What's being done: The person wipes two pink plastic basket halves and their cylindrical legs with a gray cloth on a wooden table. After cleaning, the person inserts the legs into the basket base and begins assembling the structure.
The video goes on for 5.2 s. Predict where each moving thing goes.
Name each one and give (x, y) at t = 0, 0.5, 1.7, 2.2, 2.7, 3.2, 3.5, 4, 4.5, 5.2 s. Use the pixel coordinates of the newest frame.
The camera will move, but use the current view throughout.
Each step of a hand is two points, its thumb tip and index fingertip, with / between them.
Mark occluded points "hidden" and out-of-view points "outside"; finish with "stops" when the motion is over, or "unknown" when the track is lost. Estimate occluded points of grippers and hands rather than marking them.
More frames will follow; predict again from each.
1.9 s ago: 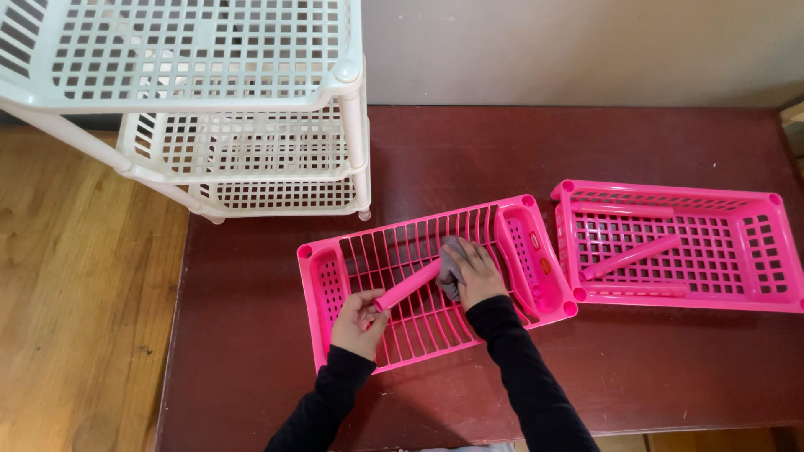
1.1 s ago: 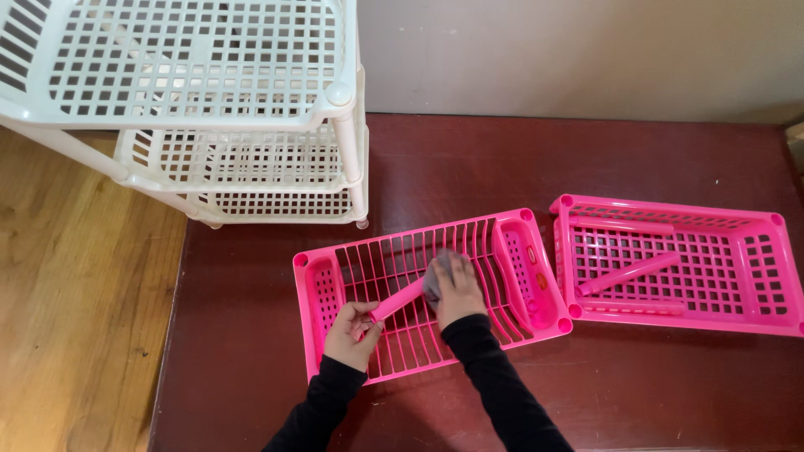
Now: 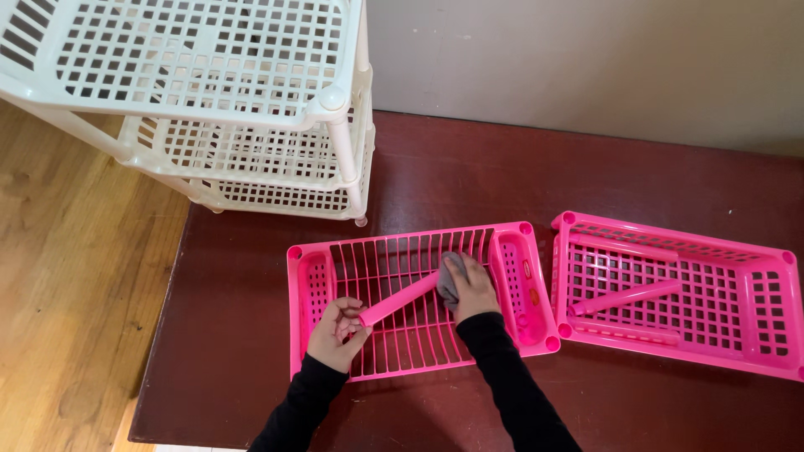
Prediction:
gray cloth: (450, 279) (414, 295) (425, 292) (397, 308) (385, 319) (408, 302) (427, 294) (390, 316) (376, 324) (383, 319)
left hand: (368, 331)/(359, 303) (371, 334)/(366, 302) (373, 334)/(364, 318) (374, 335)/(368, 320) (371, 334)/(366, 315) (374, 332)/(368, 315) (372, 330)/(364, 313) (369, 329)/(361, 311) (368, 327)/(364, 313) (367, 330)/(365, 317)
right hand: (449, 294)/(446, 257) (424, 313)/(406, 280) (432, 307)/(425, 269) (398, 325)/(392, 290) (391, 336)/(379, 303) (411, 316)/(404, 284) (439, 302)/(426, 269) (385, 337)/(382, 296) (389, 334)/(375, 301) (394, 333)/(385, 297)

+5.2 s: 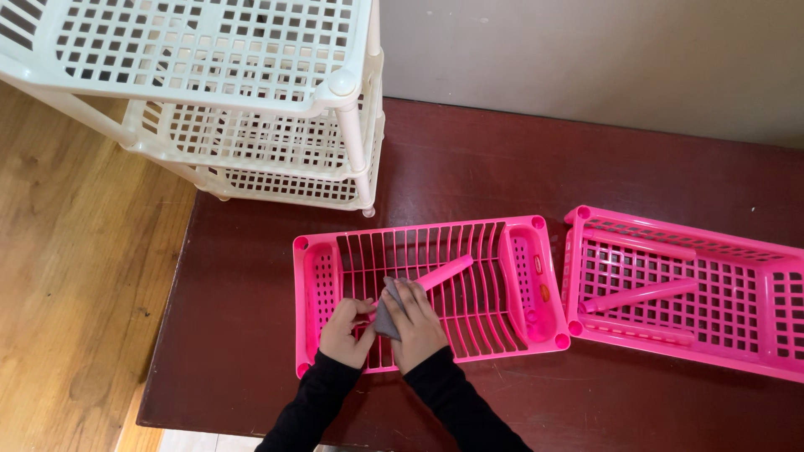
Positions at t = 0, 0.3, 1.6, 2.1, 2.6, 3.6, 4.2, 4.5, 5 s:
gray cloth: (389, 313) (441, 288) (418, 292) (445, 292) (444, 296) (404, 309) (395, 313) (432, 297) (432, 295)
right hand: (400, 327)/(392, 290) (451, 293)/(444, 258) (417, 311)/(417, 270) (453, 287)/(449, 254) (463, 289)/(461, 250) (410, 324)/(405, 285) (401, 329)/(390, 292) (445, 297)/(444, 255) (445, 298)/(435, 259)

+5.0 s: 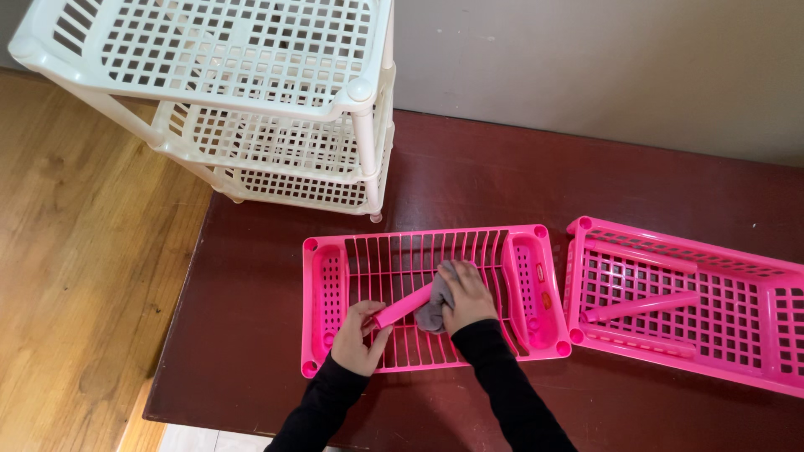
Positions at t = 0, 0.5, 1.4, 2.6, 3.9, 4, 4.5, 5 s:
gray cloth: (436, 301) (408, 312) (432, 304) (436, 307) (419, 292) (392, 306) (423, 305) (577, 336)
pink cylindrical leg: (418, 299) (428, 295) (418, 300) (414, 303) (396, 307) (405, 300) (395, 304) (502, 320)
left hand: (386, 330)/(376, 307) (387, 334)/(378, 312) (386, 332)/(374, 304) (383, 333)/(373, 317) (363, 338)/(357, 331) (364, 337)/(357, 328) (343, 323)/(329, 313) (437, 324)/(434, 313)
right hand: (449, 305)/(439, 266) (413, 330)/(402, 295) (439, 305)/(429, 272) (450, 293)/(442, 261) (422, 308)/(417, 273) (395, 331)/(382, 294) (433, 319)/(423, 284) (581, 323)/(581, 299)

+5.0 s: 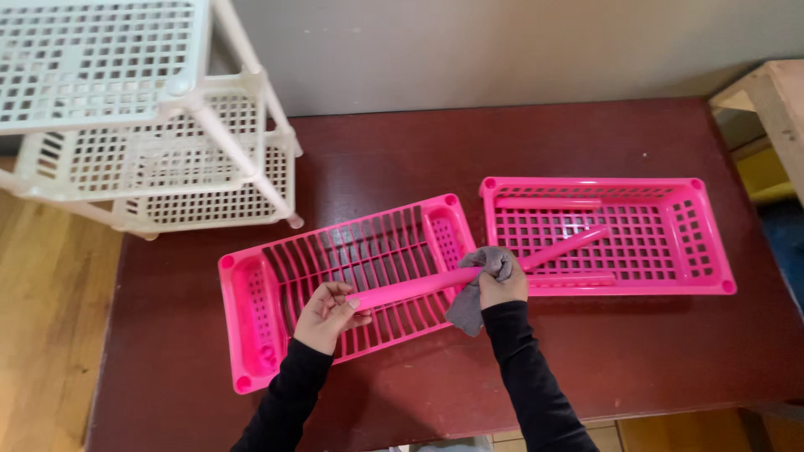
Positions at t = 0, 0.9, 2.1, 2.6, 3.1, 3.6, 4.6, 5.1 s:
gray cloth: (479, 286) (582, 287) (377, 288) (328, 281) (328, 272) stops
pink cylindrical leg: (416, 288) (533, 278) (541, 275) stops
pink cylindrical leg: (562, 249) (562, 249) (562, 249) (562, 249) (562, 249) (547, 269) (447, 211) (433, 168)
left hand: (353, 302)/(350, 293) (486, 287)/(484, 271) (360, 281)/(342, 268) (401, 287)/(375, 248) (499, 299)/(484, 298) (511, 294)/(507, 279) (453, 226)/(439, 210) (435, 187)/(422, 172)
right hand: (486, 276)/(481, 254) (595, 273)/(607, 257) (394, 350)/(389, 301) (551, 281)/(553, 270) (568, 294)/(577, 297) (566, 284)/(559, 263) (536, 324)/(539, 280) (534, 323)/(532, 279)

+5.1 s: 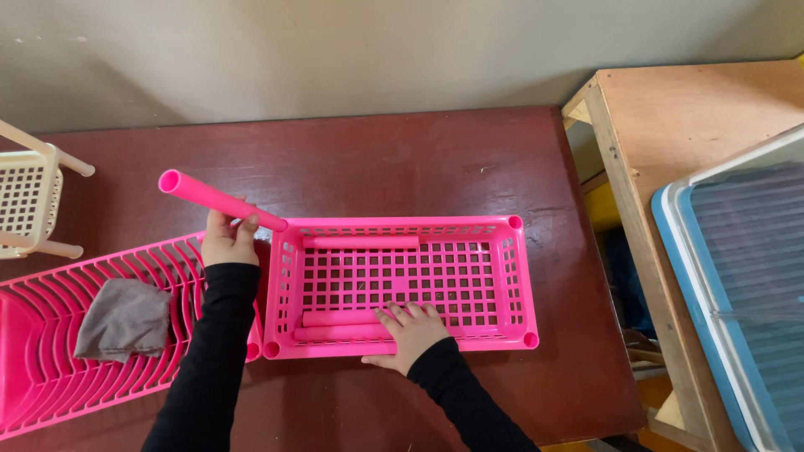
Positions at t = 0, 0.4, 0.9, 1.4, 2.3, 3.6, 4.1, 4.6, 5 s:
pink cylindrical leg: (224, 202) (244, 198) (249, 198) (244, 196) (252, 207) (253, 203) stops
left hand: (252, 216)/(236, 199) (264, 218)/(252, 206) (269, 204)/(230, 187) (251, 197)/(236, 192) (255, 205)/(245, 188) (256, 203)/(246, 191) (263, 199)/(243, 194) (253, 206)/(253, 181) (335, 320)/(339, 286)

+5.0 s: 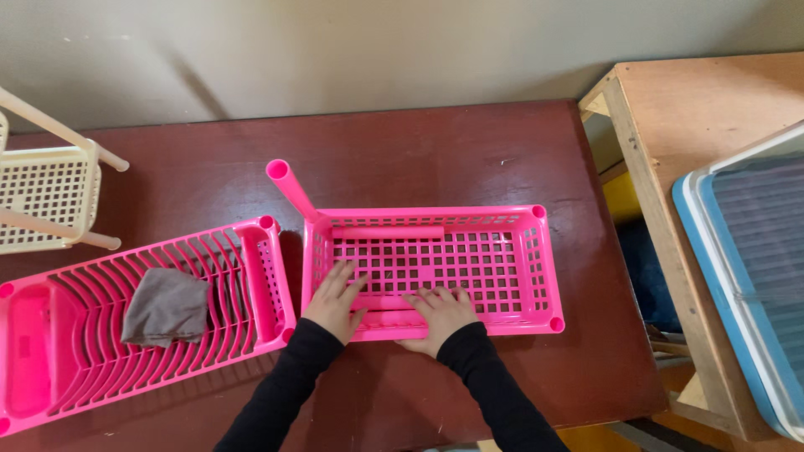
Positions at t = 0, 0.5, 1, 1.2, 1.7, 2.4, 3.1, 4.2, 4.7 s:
pink cylindrical leg: (388, 303) (380, 314) (445, 294) (546, 230) (594, 179) (574, 175) stops
left hand: (361, 309)/(365, 276) (363, 321)/(361, 302) (428, 310)/(413, 265) (461, 339)/(446, 285) (473, 335)/(459, 318) stops
right hand: (400, 344)/(408, 293) (402, 347)/(413, 290) (447, 301)/(444, 276) (518, 236)/(527, 221) (569, 187)/(581, 170) (543, 190)/(553, 171) (544, 192)/(553, 174) (541, 180)/(537, 175) (539, 181)/(538, 173)

